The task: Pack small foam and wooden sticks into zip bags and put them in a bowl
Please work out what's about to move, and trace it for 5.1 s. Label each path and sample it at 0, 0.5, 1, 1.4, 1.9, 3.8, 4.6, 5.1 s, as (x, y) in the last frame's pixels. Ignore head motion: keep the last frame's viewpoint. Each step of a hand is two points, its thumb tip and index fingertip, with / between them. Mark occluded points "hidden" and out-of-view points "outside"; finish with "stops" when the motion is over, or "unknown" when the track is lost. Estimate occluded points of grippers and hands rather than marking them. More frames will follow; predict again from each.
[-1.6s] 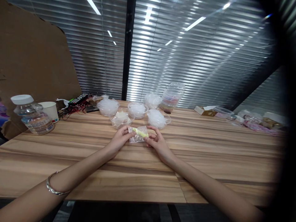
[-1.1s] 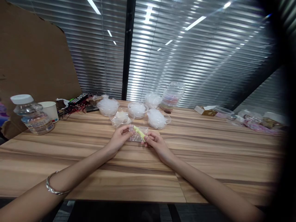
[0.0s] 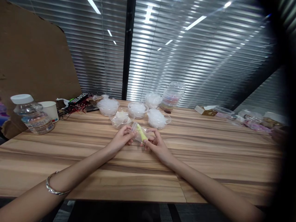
small zip bag with yellow foam inside: (141, 133) (137, 131) (138, 132) (139, 130) (142, 131) (124, 123) stops
yellow foam strip piece: hidden hidden hidden hidden hidden (194, 153) (166, 133) (165, 135)
left hand: (137, 132)/(134, 131) (130, 124)/(136, 127) (138, 137)/(134, 125) (138, 134)/(133, 122) (135, 133)/(137, 127) (116, 119)/(118, 111) (116, 119)/(120, 115) (116, 119)/(120, 116)
right hand: (145, 141)/(146, 133) (145, 141)/(141, 134) (146, 140)/(146, 128) (146, 139)/(144, 134) (150, 136)/(150, 130) (183, 144)/(173, 137) (172, 124)/(163, 117) (171, 127)/(161, 119)

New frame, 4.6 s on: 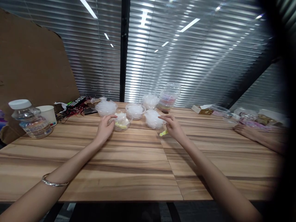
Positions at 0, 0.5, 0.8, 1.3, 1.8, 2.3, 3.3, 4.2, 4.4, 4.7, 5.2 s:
yellow foam strip piece: (163, 133) (162, 135) (163, 137) (164, 138) (164, 137) (164, 138) (159, 151) (145, 144) (145, 143) (137, 138) (138, 138)
empty clear zip bag: hidden hidden hidden hidden hidden hidden (134, 132) (137, 151) (135, 152) stops
left hand: (114, 121)/(118, 117) (113, 121)/(118, 117) (114, 121)/(117, 118) (114, 121)/(118, 118) (114, 121)/(118, 118) (115, 120)/(118, 117) (135, 137)/(135, 122) (140, 146)/(145, 140) (137, 141)/(142, 139) (133, 133)/(133, 136) (138, 139)/(140, 136)
right hand: (169, 124)/(160, 117) (168, 127)/(159, 119) (167, 127)/(158, 119) (165, 127)/(158, 119) (164, 126)/(158, 120) (163, 125)/(160, 116) (146, 139)/(140, 131) (145, 137)/(142, 138) (145, 136)/(141, 137) (144, 142)/(140, 136) (142, 144)/(142, 144)

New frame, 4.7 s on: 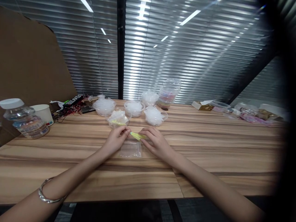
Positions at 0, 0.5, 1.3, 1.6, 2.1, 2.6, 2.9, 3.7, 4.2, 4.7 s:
yellow foam strip piece: (136, 136) (137, 136) (134, 138) (132, 136) (136, 134) (138, 136) (137, 135) (140, 136) (143, 137) (144, 138)
left hand: (132, 131)/(132, 134) (137, 137)/(139, 134) (136, 134)/(137, 138) (133, 134)/(134, 138) (133, 133)/(135, 135) (136, 136)/(137, 139) (136, 136)/(137, 135) (133, 140)/(139, 143) (135, 142)/(139, 144) (136, 142)/(139, 141)
right hand: (143, 140)/(139, 134) (141, 142)/(141, 142) (141, 141)/(138, 142) (142, 140)/(138, 141) (143, 139)/(140, 140) (144, 137)/(144, 141) (143, 138)/(142, 138) (141, 139)/(139, 140) (142, 138)/(142, 139) (144, 140)/(142, 141)

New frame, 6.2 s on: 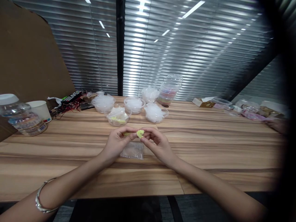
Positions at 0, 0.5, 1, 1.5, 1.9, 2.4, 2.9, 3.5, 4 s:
yellow foam strip piece: (140, 133) (139, 136) (138, 144) (139, 136) (139, 136) (138, 143) (139, 145) (142, 137) (144, 135)
left hand: (138, 134)/(139, 132) (138, 137)/(138, 141) (140, 150)/(142, 144) (142, 138)/(140, 137) (138, 134)/(137, 139) (142, 144)/(139, 147) (142, 149)/(140, 149) (144, 141)/(144, 143) (141, 138)/(137, 149)
right hand: (143, 139)/(141, 130) (143, 140)/(140, 133) (142, 145)/(137, 138) (143, 138)/(141, 135) (142, 141)/(136, 135) (144, 142)/(141, 140) (143, 144)/(141, 142) (146, 138)/(146, 136) (145, 139)/(142, 137)

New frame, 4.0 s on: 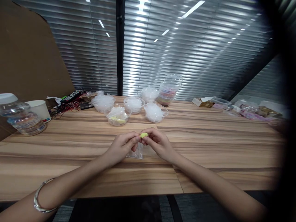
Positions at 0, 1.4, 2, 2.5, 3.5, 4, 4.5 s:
yellow foam strip piece: (143, 135) (141, 138) (141, 136) (138, 139) (140, 138) (139, 143) (141, 142)
left hand: (140, 138)/(137, 149) (134, 137)/(139, 138) (138, 136)/(140, 137) (137, 134)/(137, 135) (137, 133)/(136, 137) (139, 137)/(139, 137) (141, 141)/(140, 137)
right hand: (145, 138)/(142, 137) (145, 134)/(139, 131) (144, 134)/(142, 130) (142, 140)/(142, 137) (144, 138)/(142, 135) (142, 142)/(136, 138) (143, 141)/(141, 139)

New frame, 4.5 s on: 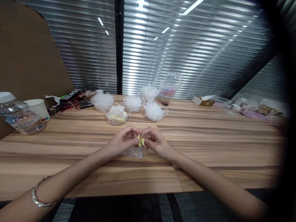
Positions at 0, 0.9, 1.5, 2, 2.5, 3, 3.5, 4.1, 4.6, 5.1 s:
yellow foam strip piece: (141, 141) (139, 141) (137, 130) (137, 134) (138, 134) (138, 134) (138, 137) (137, 142) (138, 142) (139, 130)
left hand: (140, 140)/(140, 136) (136, 139)/(141, 139) (133, 130)/(134, 126) (136, 131)/(136, 129) (137, 131)/(136, 127) (136, 131)/(135, 128) (137, 131)/(137, 133) (139, 136)/(137, 140) (140, 135)/(139, 135) (136, 130)/(139, 129)
right hand: (143, 140)/(141, 138) (142, 140)/(143, 139) (141, 134)/(140, 131) (144, 133)/(141, 135) (144, 132)/(142, 134) (142, 134)/(140, 137) (141, 136)/(138, 139) (143, 138)/(138, 140) (145, 138)/(138, 140) (145, 132)/(142, 132)

